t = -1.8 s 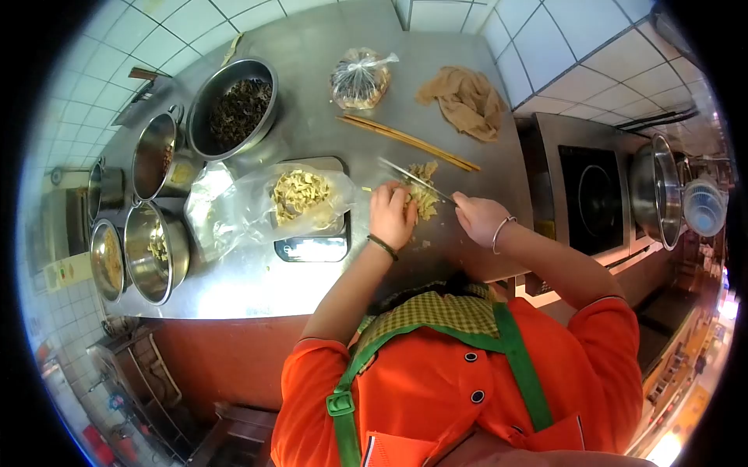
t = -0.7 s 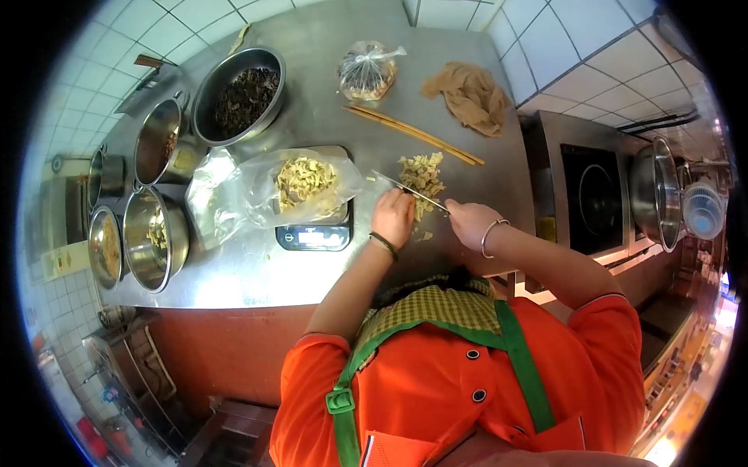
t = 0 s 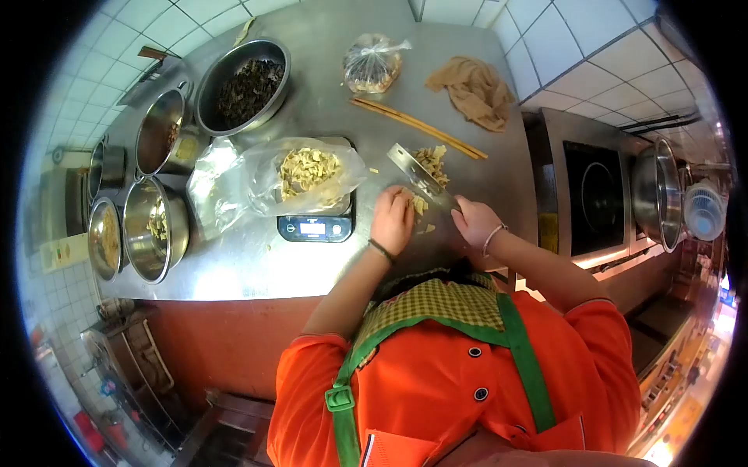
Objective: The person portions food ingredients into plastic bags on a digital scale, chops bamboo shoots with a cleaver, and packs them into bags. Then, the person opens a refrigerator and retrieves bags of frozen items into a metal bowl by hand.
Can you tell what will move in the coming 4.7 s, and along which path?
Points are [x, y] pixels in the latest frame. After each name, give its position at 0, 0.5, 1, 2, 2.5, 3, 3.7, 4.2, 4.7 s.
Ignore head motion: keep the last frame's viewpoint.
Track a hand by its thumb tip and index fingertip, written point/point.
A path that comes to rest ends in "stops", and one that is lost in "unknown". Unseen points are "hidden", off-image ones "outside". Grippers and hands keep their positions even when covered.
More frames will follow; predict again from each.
cleaver with orange handle: [425, 182] [423, 188] [420, 193] [480, 200] [447, 190] [317, 157] [410, 140] [457, 186] [450, 188]
pile of bamboo shoot pieces: [429, 173] [429, 173] [426, 174] [433, 171] [438, 181] [294, 153] [303, 177] stops
left hand: [410, 207]/[411, 198] [411, 216]/[412, 205] [408, 219]/[410, 214] [442, 197]/[426, 149] [449, 184]/[438, 166] [294, 150]/[276, 147] [255, 185]/[259, 169] [187, 250]/[193, 229] [212, 246]/[203, 232]
right hand: [454, 212]/[456, 205] [452, 218]/[452, 210] [451, 223]/[453, 218] [487, 224]/[486, 225] [448, 225]/[448, 222] [353, 186]/[355, 165] [446, 176]/[443, 152] [479, 223]/[476, 197] [479, 225]/[475, 201]

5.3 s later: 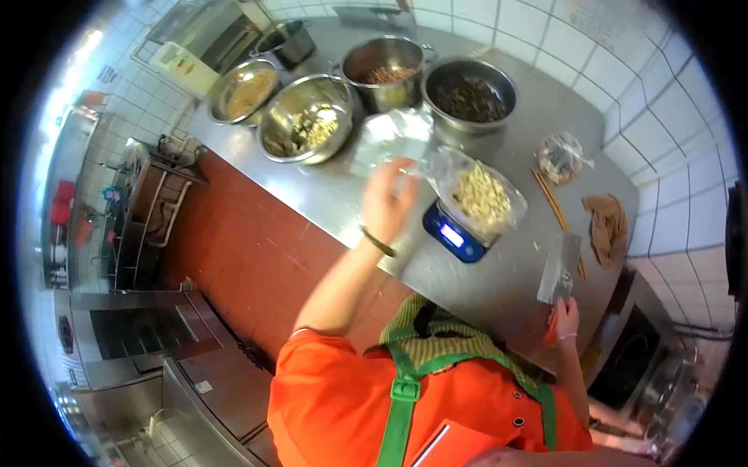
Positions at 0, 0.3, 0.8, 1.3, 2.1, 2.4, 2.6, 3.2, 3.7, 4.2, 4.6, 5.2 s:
cleaver with orange handle: [560, 271] [563, 278] [557, 276] [549, 274] [542, 270] [578, 297] [578, 302] [560, 287] [557, 283] [554, 284] [550, 284] [549, 277]
small handful of bamboo shoots: hidden [302, 124] [323, 117] [317, 119] [371, 85] [541, 277] [547, 277] [551, 286] [552, 285] stops
left hand: [409, 181]/[407, 165] [294, 145]/[292, 133] [337, 132]/[335, 114] [321, 114]/[302, 106] [404, 110]/[406, 111] [548, 287]/[545, 280] [553, 295]/[552, 281] [543, 288]/[549, 282] [543, 287]/[546, 284] [541, 287]/[545, 284] [540, 289]/[544, 285] [533, 292]/[538, 289]
right hand: [563, 299]/[562, 296] [564, 302]/[564, 301] [549, 299]/[549, 303] [542, 297]/[540, 302] [542, 296]/[541, 298] [572, 327]/[571, 327] [575, 333]/[577, 333] [559, 323]/[563, 321] [555, 323]/[559, 320] [551, 328]/[556, 321] [546, 329]/[552, 323] [549, 319]/[551, 314]

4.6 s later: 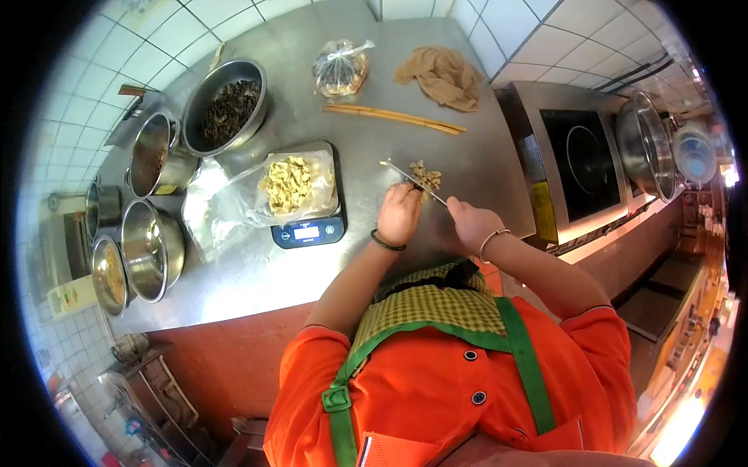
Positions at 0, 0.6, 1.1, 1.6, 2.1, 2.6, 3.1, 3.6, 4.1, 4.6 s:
cleaver with orange handle: [422, 186] [417, 180] [415, 183] [413, 187] [457, 181] [434, 189] [302, 165] [419, 143] [448, 171] [453, 177]
small handful of bamboo shoots: [425, 179] [426, 177] [426, 179] [426, 180] [420, 185] [418, 174] [264, 184] hidden hidden hidden
left hand: [418, 198]/[419, 192] [414, 207]/[416, 200] [410, 210]/[414, 204] [407, 214]/[408, 209] [422, 216]/[404, 179] [431, 173]/[414, 158] [260, 172]/[258, 174] [242, 173]/[244, 158] [239, 164]/[241, 152] [238, 180]/[249, 158]
right hand: [459, 225]/[460, 215] [453, 214]/[452, 208] [450, 216]/[450, 210] [446, 221]/[446, 217] [476, 211]/[479, 205] [441, 216]/[442, 210] [335, 200]/[338, 185] [446, 181]/[441, 157] [475, 206]/[461, 190] [303, 221]/[268, 211]

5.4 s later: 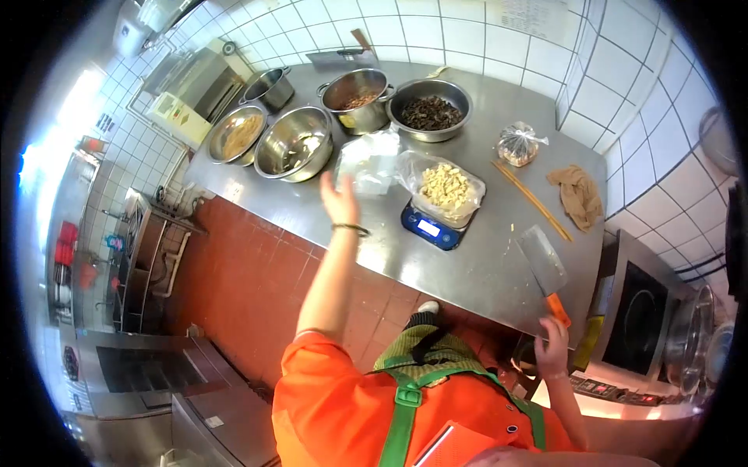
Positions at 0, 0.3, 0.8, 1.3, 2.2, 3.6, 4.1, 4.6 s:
large steel bowl of bamboo shoots: [293, 145] [294, 144] [298, 207] [315, 209] [292, 146] hidden hidden hidden
small steel bowl: hidden hidden hidden hidden hidden [633, 395] [634, 389] [637, 416]
left hand: [347, 176]/[330, 171] [285, 164]/[294, 169] [267, 250]/[270, 245] [296, 239]/[301, 239] [398, 308]/[408, 311] [613, 411]/[612, 407] [626, 383]/[622, 382] [624, 412]/[623, 413]
right hand: [539, 339]/[543, 322] [495, 375]/[500, 365] [462, 381]/[466, 369] [478, 457]/[484, 449] [473, 425]/[482, 418] outside outside outside

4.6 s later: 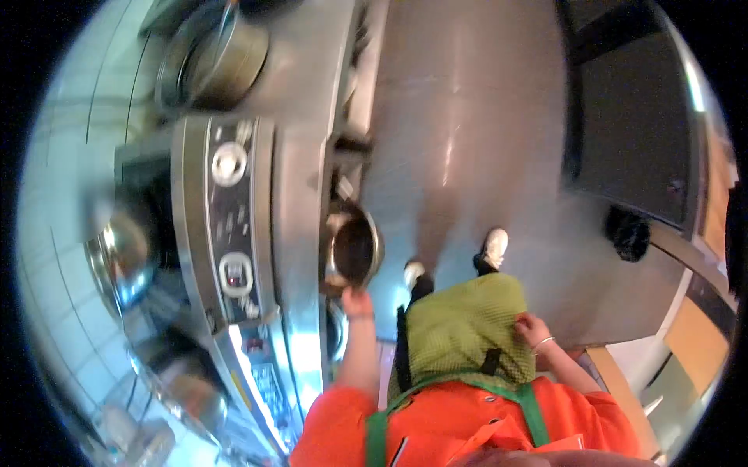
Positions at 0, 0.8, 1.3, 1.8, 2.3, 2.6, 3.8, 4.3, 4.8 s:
small steel bowl: [351, 249] outside outside outside outside outside outside outside outside
left hand: [346, 289]/[348, 285] [466, 1]/[465, 2] outside outside outside outside outside outside outside
right hand: [520, 323]/[520, 317] [624, 11]/[624, 11] outside unknown

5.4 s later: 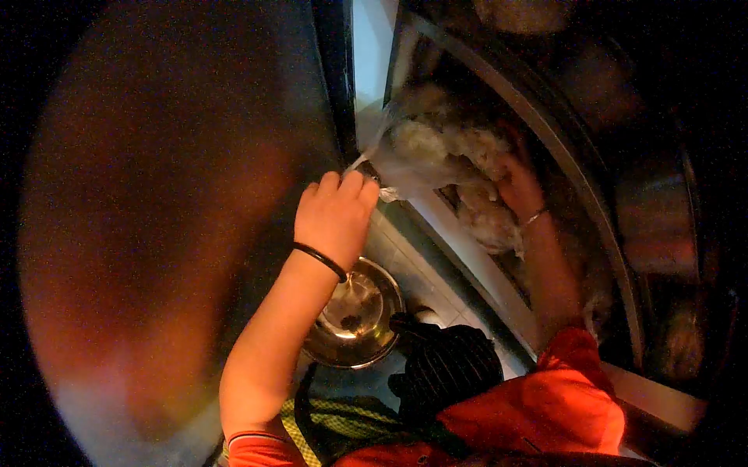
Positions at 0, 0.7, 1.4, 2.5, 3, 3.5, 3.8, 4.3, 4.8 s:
large clear plastic bag of frozen packets: [432, 152] [437, 148] [424, 155] [448, 182] [449, 183] [451, 172] [454, 179] [448, 180] [440, 167]
small bag of frozen food: [482, 149] [350, 321] [408, 303] stops
small bag of frozen food: [421, 142] [421, 142] [435, 153] [408, 329] stops
small bag of frozen food: hidden hidden hidden hidden [451, 168] [474, 146] [461, 182] [474, 138] [455, 215]
left hand: [361, 206]/[365, 193] [397, 206]/[423, 175] [393, 207]/[391, 202] [427, 249]/[441, 238] [427, 239]/[435, 231] [424, 232]/[430, 222] [437, 235]/[443, 224] [409, 229]/[410, 220] [441, 202]/[423, 187]
right hand: [492, 164]/[493, 139] [356, 325]/[337, 315] [434, 166]/[447, 133] [451, 195]/[446, 161] [463, 172]/[455, 152] [488, 143]/[487, 135] [465, 182]/[463, 173] [506, 155]/[507, 140] [484, 199]/[474, 183]

